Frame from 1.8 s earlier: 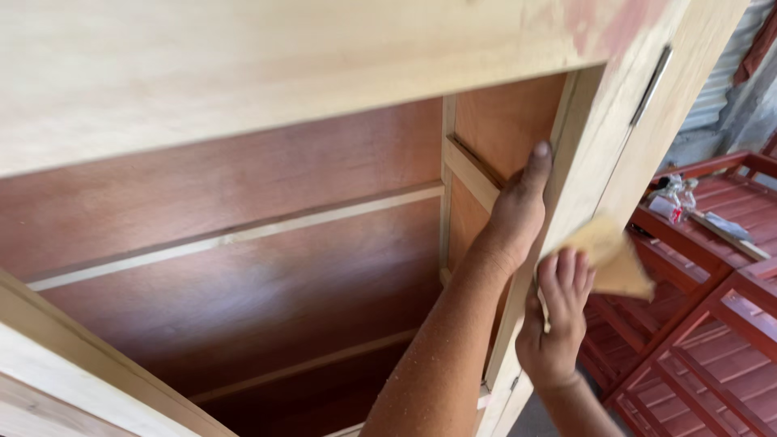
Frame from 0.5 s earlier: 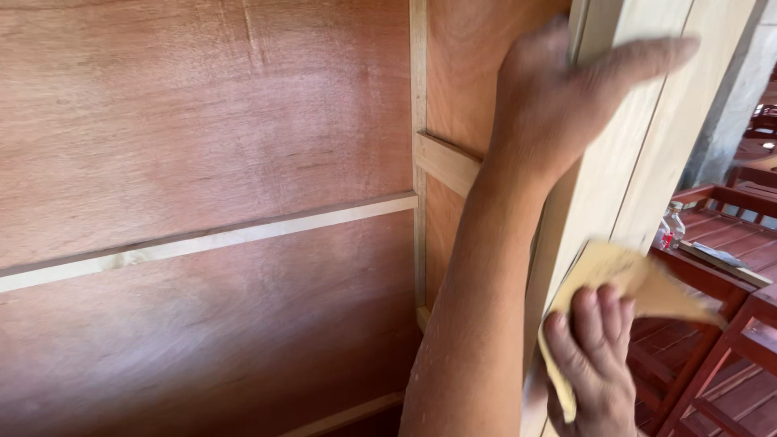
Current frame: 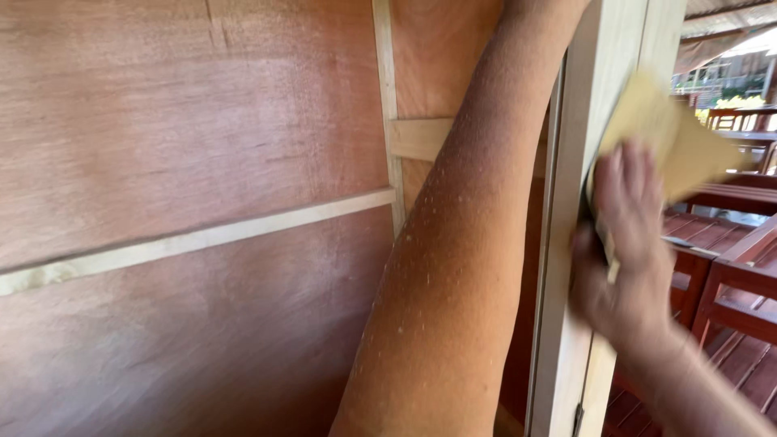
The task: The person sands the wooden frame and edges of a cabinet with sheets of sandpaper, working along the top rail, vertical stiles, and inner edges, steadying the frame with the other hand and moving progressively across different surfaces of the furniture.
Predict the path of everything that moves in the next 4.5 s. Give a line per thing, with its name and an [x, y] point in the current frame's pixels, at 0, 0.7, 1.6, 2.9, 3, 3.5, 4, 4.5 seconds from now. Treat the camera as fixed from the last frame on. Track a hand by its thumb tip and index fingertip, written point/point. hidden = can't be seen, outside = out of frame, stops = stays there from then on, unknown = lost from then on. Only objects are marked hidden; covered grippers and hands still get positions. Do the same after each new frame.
folded sheet of sandpaper: [656, 146] [660, 79] [605, 119] [603, 205] [641, 75] [631, 29] [630, 23] [536, 128]
right hand: [599, 242]/[615, 182] [606, 196]/[605, 155] [568, 227]/[572, 188] [541, 272]/[548, 206] [558, 187]/[571, 114] [563, 146]/[563, 85] [619, 135]/[623, 106] outside

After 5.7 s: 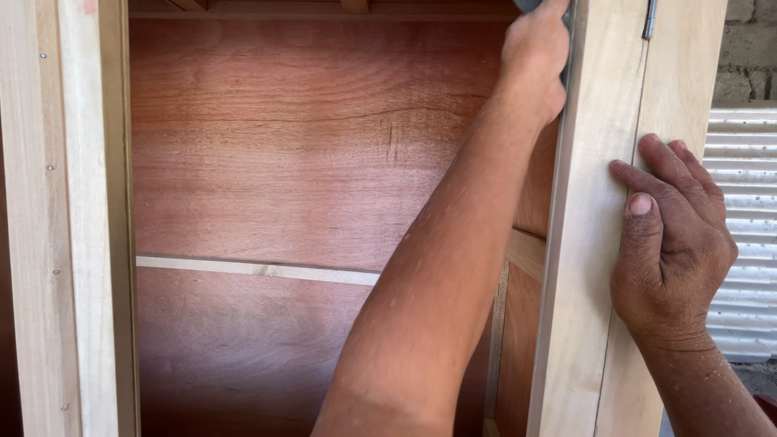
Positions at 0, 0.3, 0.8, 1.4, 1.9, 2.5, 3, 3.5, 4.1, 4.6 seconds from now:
folded sheet of sandpaper: [540, 10] [533, 51] [522, 276] [527, 320] [527, 388] [527, 357] [521, 364] [517, 391] outside outside
left hand: outside/[560, 13] [554, 24]/[566, 46] [533, 254]/[533, 263] [534, 334]/[533, 342] [535, 396]/[531, 410] [532, 380]/[529, 375] [529, 383]/[529, 386] [521, 402]/[521, 409] outside/[547, 426] outside
right hand: [638, 184]/[622, 168] [640, 185]/[619, 169] [642, 187]/[622, 168] [642, 198]/[630, 166] [563, 262]/[599, 201] [573, 273]/[602, 215] [576, 275]/[591, 221] [580, 280]/[593, 227] [605, 270]/[596, 234] [704, 299]/[632, 273]

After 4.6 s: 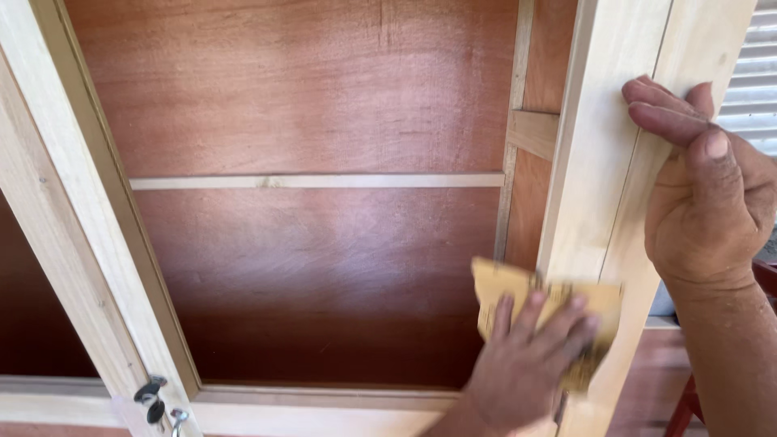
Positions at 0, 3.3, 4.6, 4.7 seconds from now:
folded sheet of sandpaper: [549, 318] [549, 296] [452, 389] [440, 388]
left hand: [573, 352]/[602, 307] [540, 345]/[612, 325] [483, 433]/[508, 399] outside/[490, 403]
right hand: [725, 141]/[648, 128] [748, 177]/[667, 139] [512, 211]/[508, 184] [515, 215]/[511, 188]

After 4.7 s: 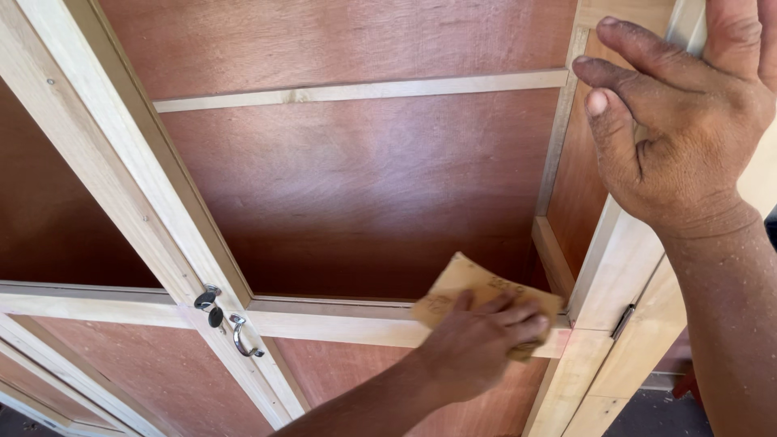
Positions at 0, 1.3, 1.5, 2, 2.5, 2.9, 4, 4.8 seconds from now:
folded sheet of sandpaper: [486, 301] [375, 290] [378, 294] [360, 291] [368, 285] [441, 287] [408, 288] [555, 314]
left hand: [504, 345]/[539, 315] [393, 318]/[404, 293] [407, 328]/[425, 306] [389, 319]/[396, 298] [378, 291]/[358, 297] [431, 300]/[417, 306] [417, 300]/[388, 318] [566, 322]/[533, 341]
right hand: [598, 103]/[592, 71] [446, 253]/[441, 269] [449, 251]/[446, 268] [453, 258]/[456, 271] [476, 250]/[481, 262] [475, 257]/[491, 268] [526, 229]/[490, 234] [574, 180]/[507, 183]

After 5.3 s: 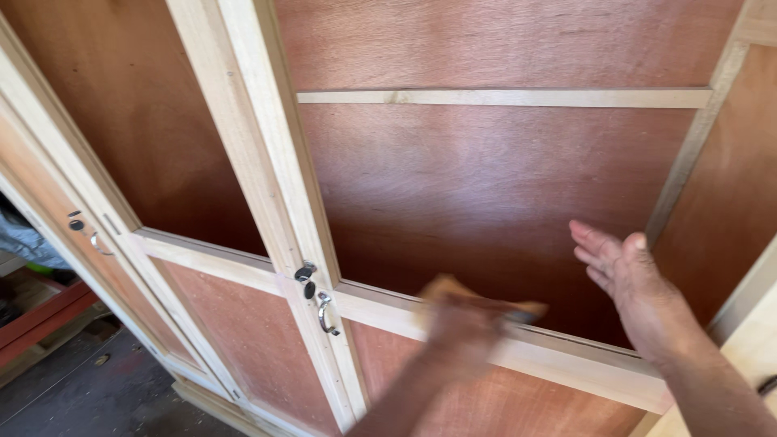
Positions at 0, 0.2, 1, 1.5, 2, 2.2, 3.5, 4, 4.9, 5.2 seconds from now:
folded sheet of sandpaper: [474, 306] [489, 305] [432, 291] [463, 305] [466, 247] [464, 241] [350, 168] [349, 101] [298, 141] [345, 73]
left hand: [516, 324]/[502, 331] [522, 340]/[520, 327] [472, 316]/[471, 296] [504, 341]/[512, 318] [418, 224]/[440, 237] [384, 233]/[403, 218] [252, 195]/[260, 156] [270, 161]/[276, 129] [282, 147]/[325, 153] [277, 148]/[322, 153]
right hand: [646, 236]/[573, 224] [609, 242]/[550, 247] [557, 242]/[516, 252] [547, 237]/[518, 251] [512, 282]/[482, 242] [482, 265]/[492, 238] [334, 206]/[309, 164] [321, 160]/[312, 110] [294, 166]/[272, 111] [351, 145]/[312, 92]

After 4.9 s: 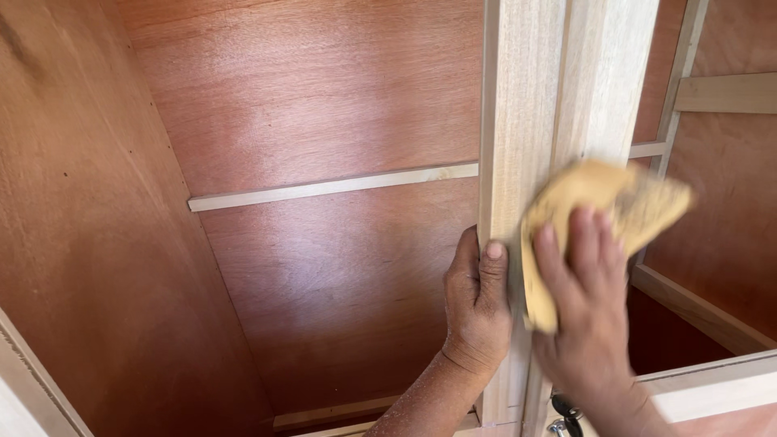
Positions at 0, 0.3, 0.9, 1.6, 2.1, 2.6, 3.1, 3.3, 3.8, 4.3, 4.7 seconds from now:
folded sheet of sandpaper: [595, 225] [617, 144] [622, 106] outside outside outside outside outside [641, 5] [633, 88] [670, 71]
left hand: [495, 241]/[509, 239] [502, 243]/[514, 239] [499, 246]/[511, 278] [496, 247]/[518, 272] [533, 123]/[531, 146] [569, 86]/[546, 87] [567, 18]/[557, 14] [568, 16]/[560, 12] [463, 17]/[511, 26] [495, 42]/[537, 55] [512, 39]/[563, 45]
right hand: [520, 260]/[534, 196] [564, 221]/[550, 169] [559, 167]/[547, 101] [585, 12]/outside outside outside outside outside [568, 142]/[572, 55] [541, 188]/[546, 64] [570, 194]/[580, 121]

